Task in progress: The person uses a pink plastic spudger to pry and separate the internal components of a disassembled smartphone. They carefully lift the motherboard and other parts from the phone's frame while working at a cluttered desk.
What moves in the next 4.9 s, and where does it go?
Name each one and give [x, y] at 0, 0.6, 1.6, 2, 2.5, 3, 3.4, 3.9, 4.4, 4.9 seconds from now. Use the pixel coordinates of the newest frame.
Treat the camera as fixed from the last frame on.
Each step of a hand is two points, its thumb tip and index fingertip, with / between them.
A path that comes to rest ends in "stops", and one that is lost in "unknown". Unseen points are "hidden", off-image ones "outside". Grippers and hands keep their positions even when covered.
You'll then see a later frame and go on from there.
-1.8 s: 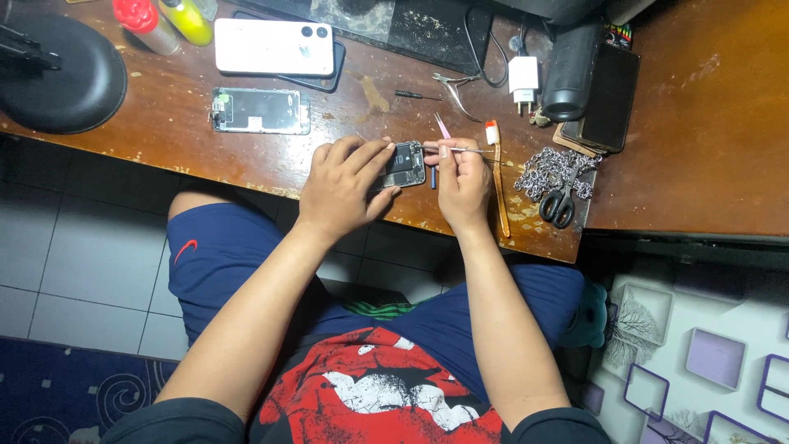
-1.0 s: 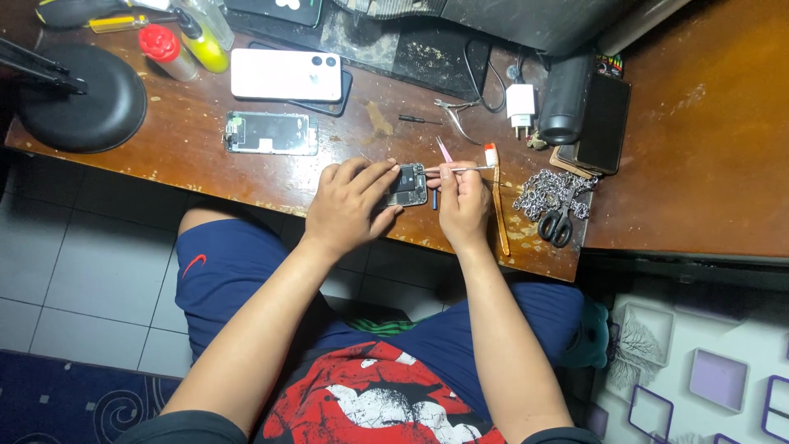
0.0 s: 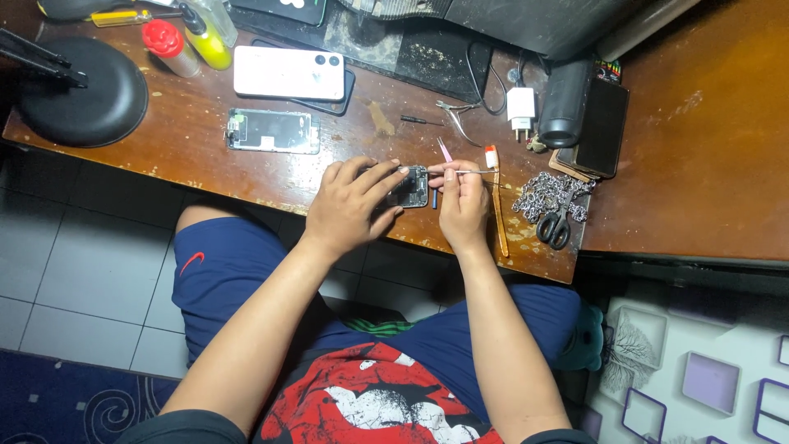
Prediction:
pink tweezers: [446, 154] [446, 154] [446, 154] [446, 154] [446, 154] [446, 154] [446, 154] [455, 180] [480, 162] [496, 197]
thin metal pry tool: [461, 171] [462, 172] [461, 172] [461, 172] [460, 171] [482, 184] [466, 198] [456, 188] [446, 177] [446, 177]
right hand: [452, 169]/[444, 169] [454, 170]/[445, 169] [454, 171]/[447, 170] [453, 171]/[445, 170] [452, 170]/[444, 169] [477, 181]/[463, 177] [467, 207]/[458, 202] [469, 192]/[469, 183] [491, 180]/[487, 184] [493, 185]/[493, 186]

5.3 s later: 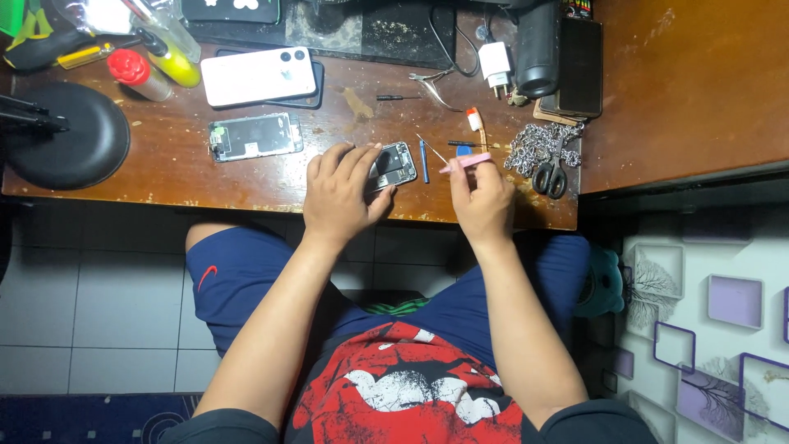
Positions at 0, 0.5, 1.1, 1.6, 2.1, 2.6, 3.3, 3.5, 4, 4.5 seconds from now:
pink tweezers: [466, 162] [424, 155] [414, 160] [422, 158] [398, 167] [400, 172] [479, 149] [486, 141] [482, 137] [480, 138]
left hand: [390, 187]/[379, 147] [392, 186]/[375, 146] [391, 186]/[374, 147] [389, 186]/[374, 146] [378, 177]/[375, 159] [375, 173]/[375, 173] [315, 103]/[312, 104] [302, 84]/[301, 87] [303, 85]/[302, 81] [287, 83]/[291, 84]
right hand: [457, 161]/[463, 172] [423, 150]/[430, 155] [421, 157]/[429, 161] [434, 150]/[435, 158] [406, 158]/[408, 163] [406, 164]/[407, 170] [455, 146]/[460, 150] [463, 142]/[466, 146] stops

